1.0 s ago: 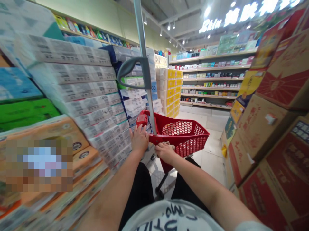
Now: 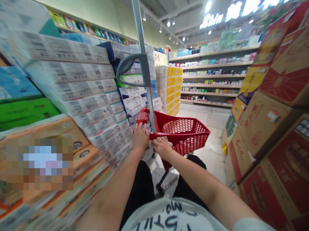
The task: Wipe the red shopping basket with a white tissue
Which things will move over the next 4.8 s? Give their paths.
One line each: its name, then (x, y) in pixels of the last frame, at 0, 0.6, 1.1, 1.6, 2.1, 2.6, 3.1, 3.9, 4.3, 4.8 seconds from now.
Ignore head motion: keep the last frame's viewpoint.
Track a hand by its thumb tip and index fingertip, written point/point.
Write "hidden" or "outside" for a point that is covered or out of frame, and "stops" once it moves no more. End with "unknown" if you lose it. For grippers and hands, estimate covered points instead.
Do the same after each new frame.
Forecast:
white tissue: (163, 139) (167, 142) (166, 142) (166, 141) (165, 138) (153, 136) (165, 135) (158, 142) (158, 145) (153, 130)
right hand: (154, 149)/(154, 147) (157, 149)/(156, 148) (155, 148)/(155, 147) (155, 147)/(155, 146) (155, 146)/(155, 145) (153, 141)/(153, 139) (155, 145)/(156, 144) (158, 144)/(156, 143) (158, 143)/(157, 144) (157, 132)/(152, 127)

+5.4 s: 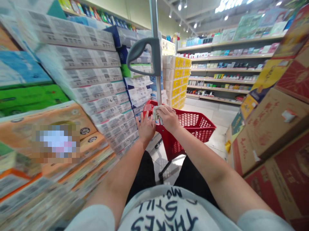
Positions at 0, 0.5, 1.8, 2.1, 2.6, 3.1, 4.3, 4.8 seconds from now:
white tissue: (156, 114) (159, 126) (172, 145) (165, 139) (167, 132) (160, 126) (158, 108) (162, 114)
right hand: (158, 117)/(155, 113) (162, 126)/(159, 126) (167, 153)/(164, 153) (163, 144)/(159, 143) (162, 139)/(160, 139) (161, 128)/(159, 129) (161, 104)/(157, 103) (166, 115)/(161, 112)

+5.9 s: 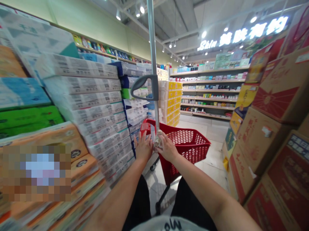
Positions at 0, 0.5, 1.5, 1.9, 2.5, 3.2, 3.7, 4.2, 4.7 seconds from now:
white tissue: (159, 141) (155, 133) (155, 137) (157, 134) (157, 136) (156, 139) (154, 142) (157, 143) (155, 144)
left hand: (151, 141)/(150, 135) (152, 142)/(151, 136) (153, 142)/(153, 143) (154, 141)/(154, 142) (153, 141)/(154, 143) (151, 141)/(152, 145) (150, 141)/(150, 142) (148, 141)/(149, 141) (149, 143)/(148, 143)
right hand: (158, 147)/(157, 135) (159, 135)/(152, 130) (160, 141)/(154, 137) (161, 135)/(155, 131) (160, 138)/(155, 135) (158, 143)/(155, 140) (157, 144)/(153, 141) (159, 145)/(155, 142) (155, 144)/(152, 142)

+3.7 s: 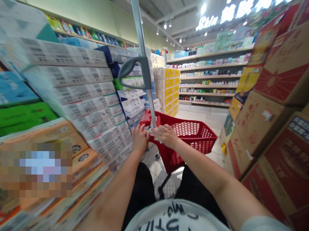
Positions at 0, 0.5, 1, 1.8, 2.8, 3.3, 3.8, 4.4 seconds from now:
white tissue: (153, 133) (155, 134) (154, 135) (155, 138) (155, 151) (152, 147) (151, 148) (156, 157)
right hand: (156, 135)/(151, 132) (157, 135)/(153, 133) (154, 135)/(151, 133) (155, 138)/(153, 137) (155, 154)/(154, 154) (152, 153)/(151, 152) (151, 153)/(149, 152) (156, 160)/(156, 160)

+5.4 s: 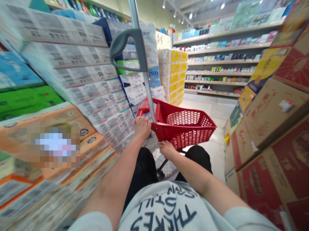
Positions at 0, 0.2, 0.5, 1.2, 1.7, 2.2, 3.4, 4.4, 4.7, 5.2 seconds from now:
white tissue: (160, 145) (155, 135) (155, 132) (157, 125) (162, 127) (164, 127) (161, 126) (161, 126) (161, 127) (156, 129)
right hand: (160, 149)/(161, 150) (156, 141)/(155, 140) (155, 136)/(152, 134) (158, 129)/(154, 126) (163, 130)/(158, 126) (165, 128)/(161, 123) (163, 126)/(161, 121) (161, 131)/(163, 120) (163, 128)/(161, 121) (161, 131)/(158, 122)

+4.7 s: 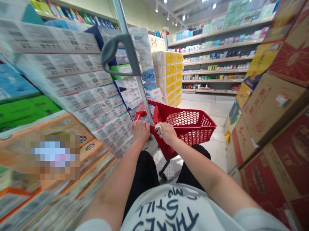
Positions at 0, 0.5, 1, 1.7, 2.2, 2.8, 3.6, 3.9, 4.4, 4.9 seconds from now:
white tissue: (158, 130) (154, 132) (155, 131) (156, 129) (155, 130) (162, 128) (163, 133) (163, 131) (163, 130) (165, 133)
right hand: (161, 130)/(158, 123) (158, 134)/(156, 125) (159, 133)/(156, 123) (158, 130)/(156, 123) (159, 128)/(156, 122) (162, 137)/(156, 130) (160, 142)/(155, 140) (158, 141)/(153, 139) (156, 141)/(152, 140) (159, 140)/(154, 138)

